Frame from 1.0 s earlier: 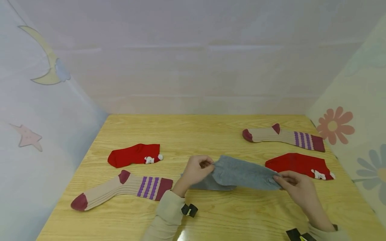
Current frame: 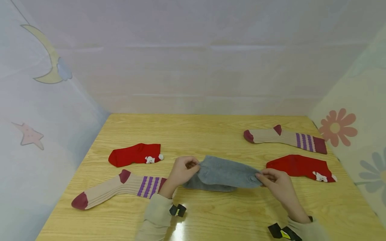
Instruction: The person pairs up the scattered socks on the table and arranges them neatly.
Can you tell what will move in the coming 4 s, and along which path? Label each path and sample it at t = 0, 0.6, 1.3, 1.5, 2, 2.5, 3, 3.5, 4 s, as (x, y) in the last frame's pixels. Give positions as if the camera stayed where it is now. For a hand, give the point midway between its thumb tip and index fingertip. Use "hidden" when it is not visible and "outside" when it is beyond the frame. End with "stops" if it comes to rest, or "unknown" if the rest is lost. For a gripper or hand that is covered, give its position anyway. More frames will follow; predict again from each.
gray ankle sock: (229, 173) (220, 172) (213, 174) (212, 175) stops
left hand: (204, 167) (196, 167) (192, 168) (191, 169) (190, 170) (189, 173) (189, 174) (190, 172) (192, 179)
right hand: (261, 175) (251, 175) (242, 176) (240, 178) (237, 179) (238, 180) (238, 181) (238, 178) (235, 182)

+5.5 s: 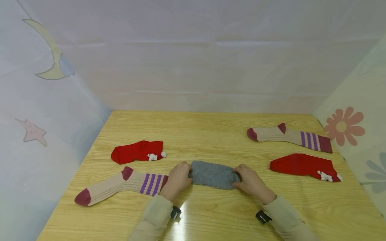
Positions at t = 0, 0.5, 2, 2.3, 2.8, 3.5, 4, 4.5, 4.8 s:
gray ankle sock: (214, 175) (214, 173) (213, 171) (213, 170) (213, 169) (213, 168) (213, 166) (213, 164) (213, 162)
gray ankle sock: (213, 185) (214, 183) (213, 180) (213, 180) (213, 178) (213, 178) (213, 176) (213, 173) (212, 172)
left hand: (196, 176) (196, 175) (195, 171) (194, 171) (194, 169) (192, 169) (191, 166) (191, 164) (191, 163)
right hand: (237, 180) (237, 178) (237, 175) (237, 174) (238, 170) (240, 168) (240, 165) (239, 162) (239, 160)

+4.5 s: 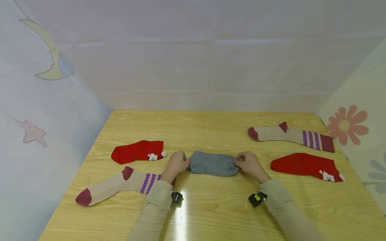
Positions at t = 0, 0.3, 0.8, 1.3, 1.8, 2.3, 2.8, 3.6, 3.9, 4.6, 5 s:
gray ankle sock: (213, 163) (213, 162) (213, 160) (212, 158) (212, 156) (211, 154) (211, 150) (210, 145) (209, 143) (208, 138) (208, 134)
gray ankle sock: (213, 173) (213, 172) (212, 169) (212, 167) (211, 165) (211, 162) (210, 159) (209, 153) (209, 151) (208, 145) (208, 142)
left hand: (191, 164) (191, 163) (190, 161) (191, 158) (191, 157) (190, 155) (189, 151) (188, 144) (188, 142) (187, 138) (187, 134)
right hand: (240, 162) (240, 160) (239, 158) (239, 156) (238, 153) (237, 151) (236, 147) (234, 141) (234, 139) (233, 135) (234, 132)

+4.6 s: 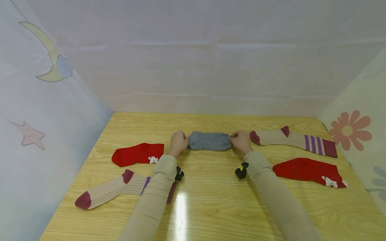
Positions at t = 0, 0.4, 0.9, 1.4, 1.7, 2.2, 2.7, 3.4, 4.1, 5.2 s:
gray ankle sock: (209, 141) (209, 138) (209, 134) (209, 131) (209, 130) (208, 126) stops
gray ankle sock: (209, 149) (209, 146) (209, 142) (209, 138) (209, 137) (208, 132) (207, 131) (207, 132) (207, 132) hidden
left hand: (188, 141) (188, 137) (190, 134) (190, 131) (191, 129) (191, 124) (190, 127) (184, 130) (171, 138) (140, 143)
right hand: (235, 138) (235, 135) (235, 132) (234, 129) (234, 128) (232, 125) (231, 124) (231, 128) (228, 138) (200, 144)

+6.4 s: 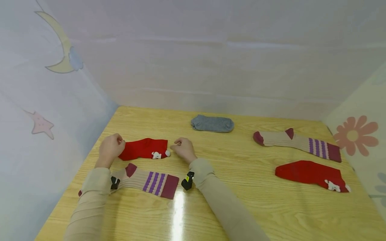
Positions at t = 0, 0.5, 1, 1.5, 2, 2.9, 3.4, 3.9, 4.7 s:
red sock with white bear: (142, 149) (142, 149) (143, 148) (143, 149) (143, 149) (142, 147) (144, 147) (148, 147) (156, 147)
left hand: (124, 142) (121, 143) (119, 146) (120, 151) (120, 152) (117, 145) (119, 143) (122, 144) (130, 145)
right hand: (176, 145) (169, 145) (168, 145) (167, 146) (165, 147) (167, 142) (169, 142) (174, 141) (182, 141)

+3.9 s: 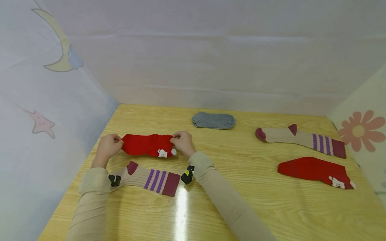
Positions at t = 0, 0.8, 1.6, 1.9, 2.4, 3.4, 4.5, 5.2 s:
red sock with white bear: (148, 145) (155, 145) (162, 144) (165, 144) (171, 144) (180, 143) (193, 142) (203, 141)
left hand: (123, 142) (130, 143) (138, 142) (141, 141) (146, 141) (156, 142) (169, 140) (179, 140)
right hand: (174, 139) (183, 139) (190, 138) (192, 137) (197, 137) (209, 137) (223, 137) (233, 137)

